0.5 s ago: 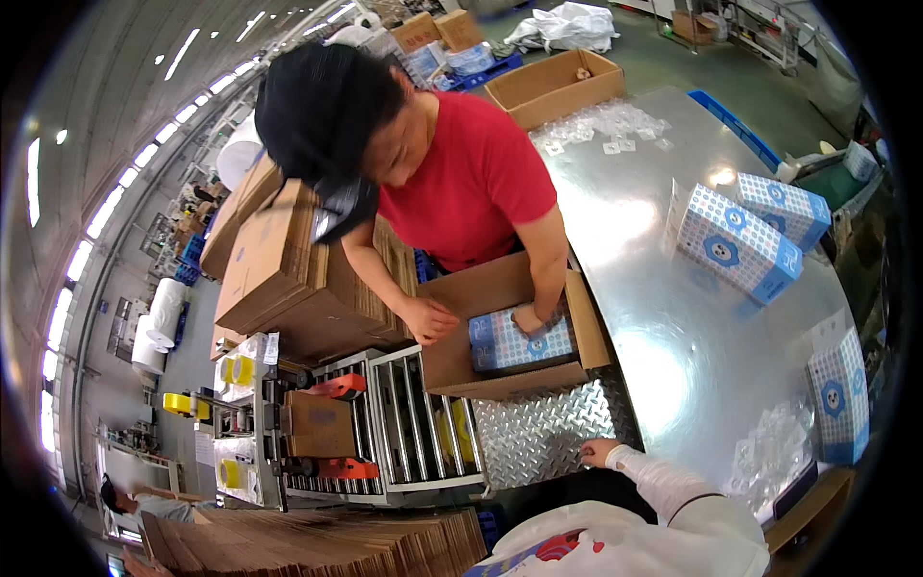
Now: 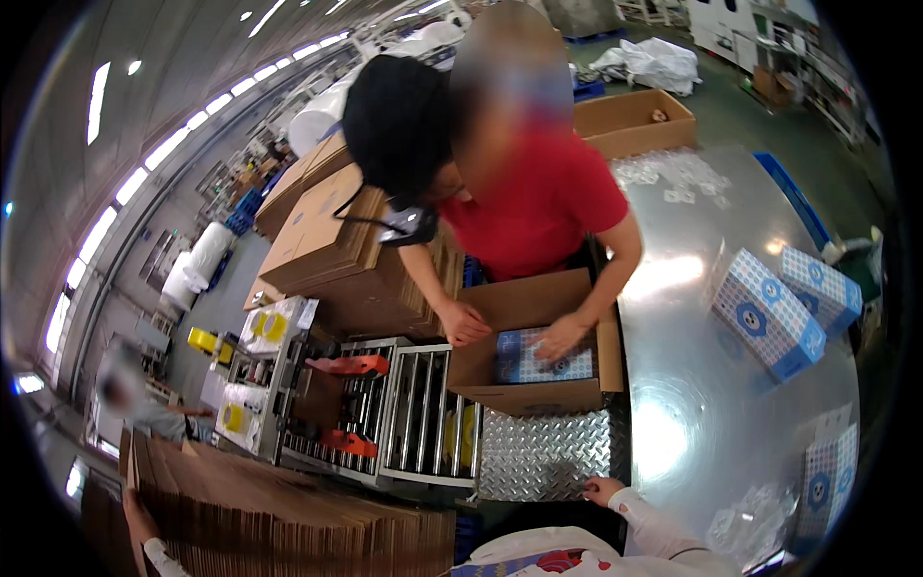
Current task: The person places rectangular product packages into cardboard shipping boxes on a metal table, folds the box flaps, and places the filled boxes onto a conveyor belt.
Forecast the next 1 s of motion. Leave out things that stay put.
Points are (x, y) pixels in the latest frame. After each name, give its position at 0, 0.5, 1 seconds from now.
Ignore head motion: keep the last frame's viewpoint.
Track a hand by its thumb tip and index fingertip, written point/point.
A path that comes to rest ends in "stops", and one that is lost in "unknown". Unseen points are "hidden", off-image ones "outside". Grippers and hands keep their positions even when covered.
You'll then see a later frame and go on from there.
flattened brown cardboard box: (130, 498) (185, 413) (495, 445)
left hand: (135, 501)/(131, 489) (328, 440)/(310, 444) (412, 461)/(424, 450)
right hand: (581, 497)/(585, 486) (438, 468)/(438, 424) (525, 437)/(515, 422)

